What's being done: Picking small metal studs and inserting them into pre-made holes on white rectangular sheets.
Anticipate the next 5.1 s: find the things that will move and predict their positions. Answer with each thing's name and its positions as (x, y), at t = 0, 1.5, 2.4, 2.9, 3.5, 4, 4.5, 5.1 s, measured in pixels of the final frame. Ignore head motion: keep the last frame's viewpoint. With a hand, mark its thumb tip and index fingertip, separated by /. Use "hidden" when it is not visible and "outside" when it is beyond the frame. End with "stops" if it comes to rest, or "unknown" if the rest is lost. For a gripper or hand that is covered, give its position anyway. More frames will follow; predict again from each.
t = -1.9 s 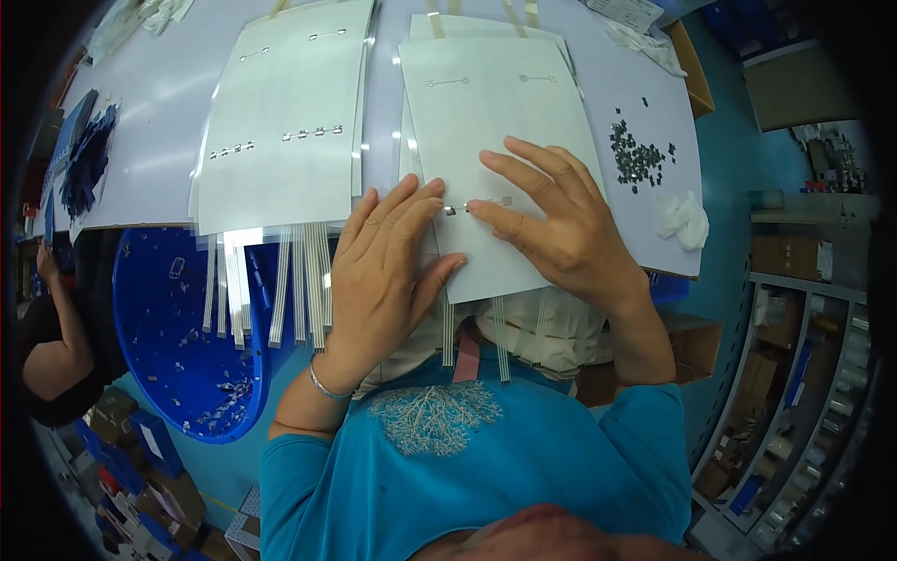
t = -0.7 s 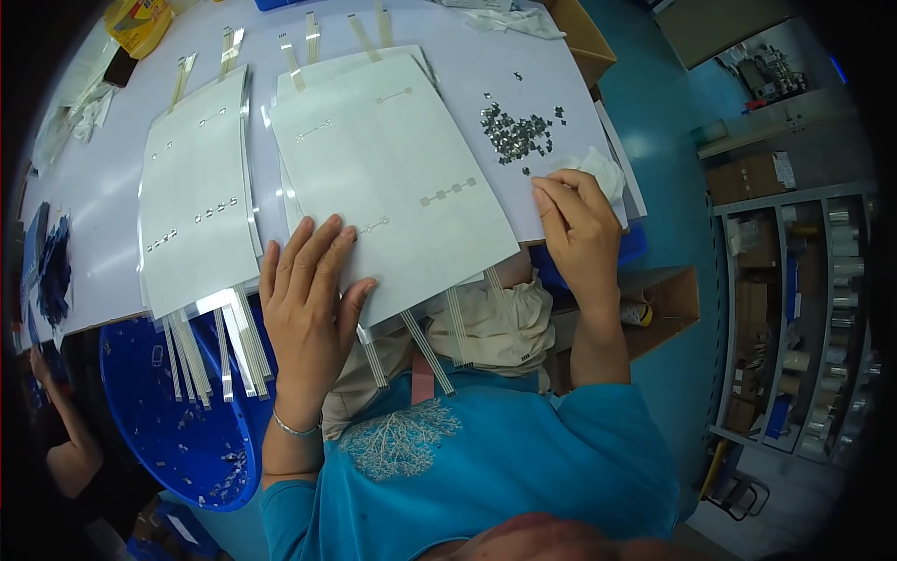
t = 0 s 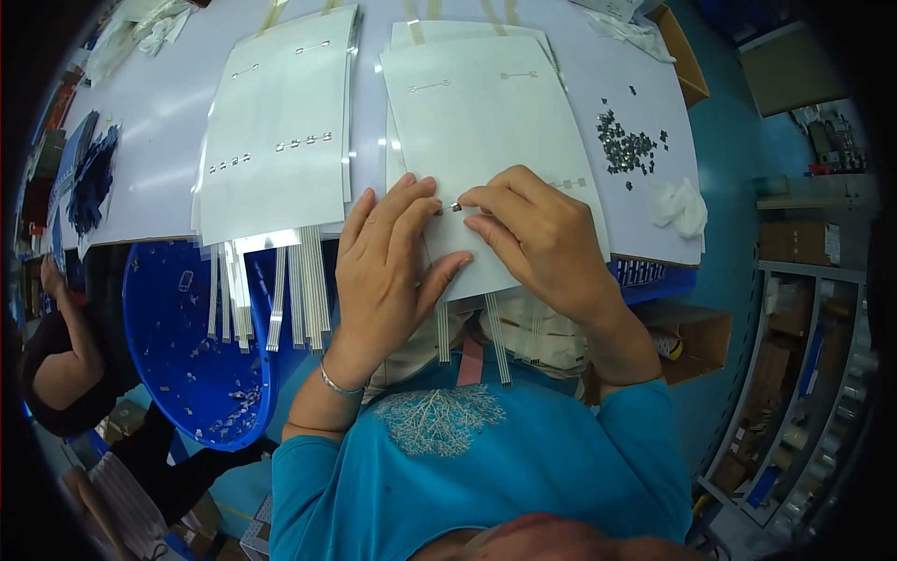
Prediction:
small metal stud: hidden (493, 217) hidden hidden (463, 206) stops
small metal stud: (629, 185) (629, 185) (629, 185) (629, 185) (629, 185) (625, 184) (625, 192) (631, 204)
right hand: (476, 220)/(469, 199) (509, 235)/(501, 215) (501, 241)/(491, 214) (481, 239)/(476, 206) (668, 217)/(676, 199) (625, 201)/(631, 184) (630, 215)/(636, 198) (627, 224)/(632, 205)

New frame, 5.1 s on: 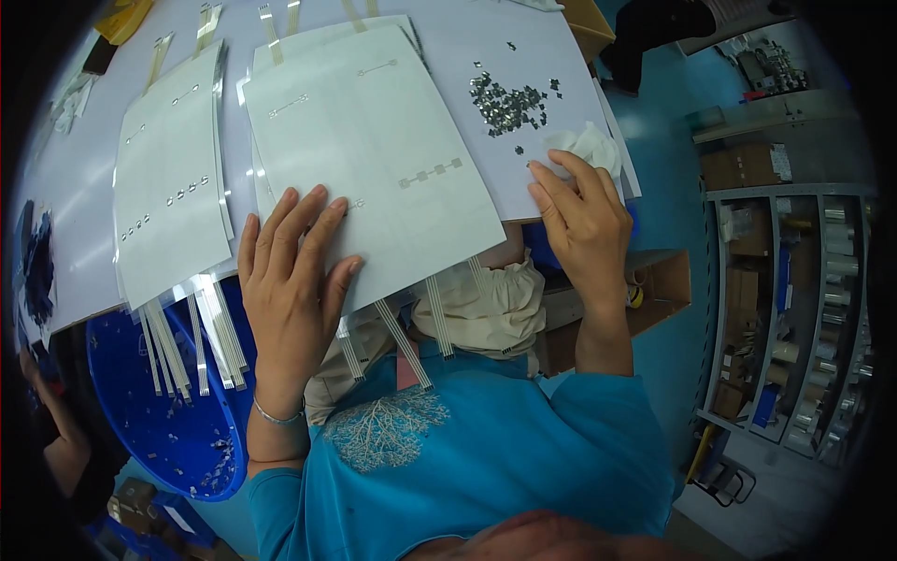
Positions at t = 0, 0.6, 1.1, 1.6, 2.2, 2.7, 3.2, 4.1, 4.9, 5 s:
small metal stud: (530, 164) (369, 204) (357, 213) stops
small metal stud: hidden hidden hidden (521, 151) (495, 173) (411, 198) (409, 201) (407, 197) (413, 212) (412, 209)
left hand: (355, 256)/(340, 202) (362, 262)/(336, 203) (371, 260)/(349, 197) (369, 259)/(357, 207) (354, 262)/(350, 210) (375, 273)/(355, 208) stops
right hand: (533, 186)/(535, 165) (411, 234)/(383, 200) (492, 192)/(488, 160) (526, 170)/(527, 152) (510, 198)/(502, 172) (452, 199)/(427, 189) (461, 197)/(440, 191) (437, 221)/(417, 193) (433, 226)/(421, 202) (432, 234)/(417, 206)

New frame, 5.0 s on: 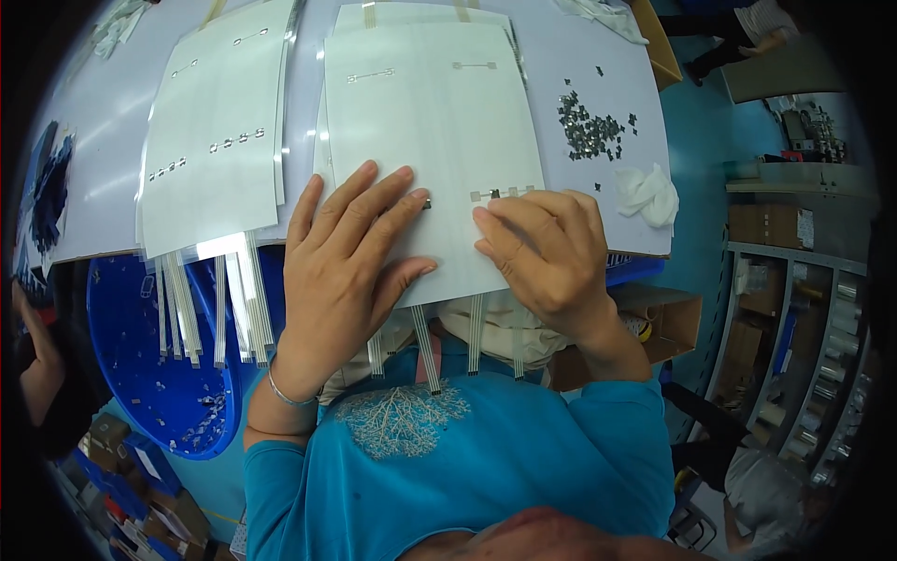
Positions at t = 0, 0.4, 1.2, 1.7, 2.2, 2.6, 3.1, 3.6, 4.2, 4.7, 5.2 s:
small metal stud: hidden hidden hidden hidden (585, 183) (588, 183) (579, 199) (593, 200) (526, 205) (517, 206) (517, 206)
left hand: (429, 267)/(420, 191) (425, 265)/(415, 180) (427, 260)/(416, 179) (466, 260)/(473, 195) (461, 256)/(475, 197) (477, 258)/(483, 192) (482, 258)/(489, 197) (476, 258)/(492, 192) (483, 260)/(480, 205) (484, 259)/(482, 202) (492, 264)/(509, 200)
right hand: (489, 240)/(484, 210) (496, 230)/(485, 193) (489, 235)/(487, 205) (503, 234)/(506, 212) (627, 214)/(634, 201) (594, 194)/(596, 179) (588, 202)/(589, 192) (590, 224)/(593, 206) (532, 237)/(533, 203) (525, 245)/(526, 214) (579, 221)/(584, 202)

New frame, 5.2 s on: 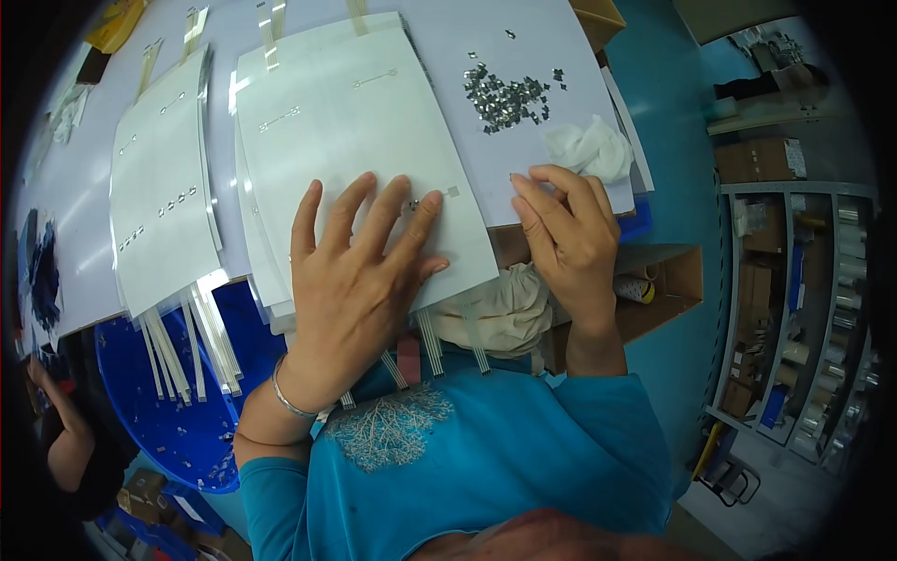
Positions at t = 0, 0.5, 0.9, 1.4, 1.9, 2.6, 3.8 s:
white rectangular sheet with ribbon tails: (357, 168) (357, 168) (357, 168) (357, 168) (364, 180) (377, 235) (384, 250)
small metal stud: (513, 177) (458, 190) (469, 286) stops
left hand: (433, 261)/(432, 193) (435, 263)/(433, 191) (433, 264)/(433, 190) (440, 252)/(450, 187) (375, 189)/(380, 134) (394, 253)/(385, 178) (399, 218)/(384, 161)
right hand: (520, 196)/(519, 174) (477, 211)/(468, 185) (493, 208)/(484, 183) (528, 191)/(525, 172) (532, 193)/(531, 172) (410, 172)/(393, 142) (540, 123)/(542, 114)

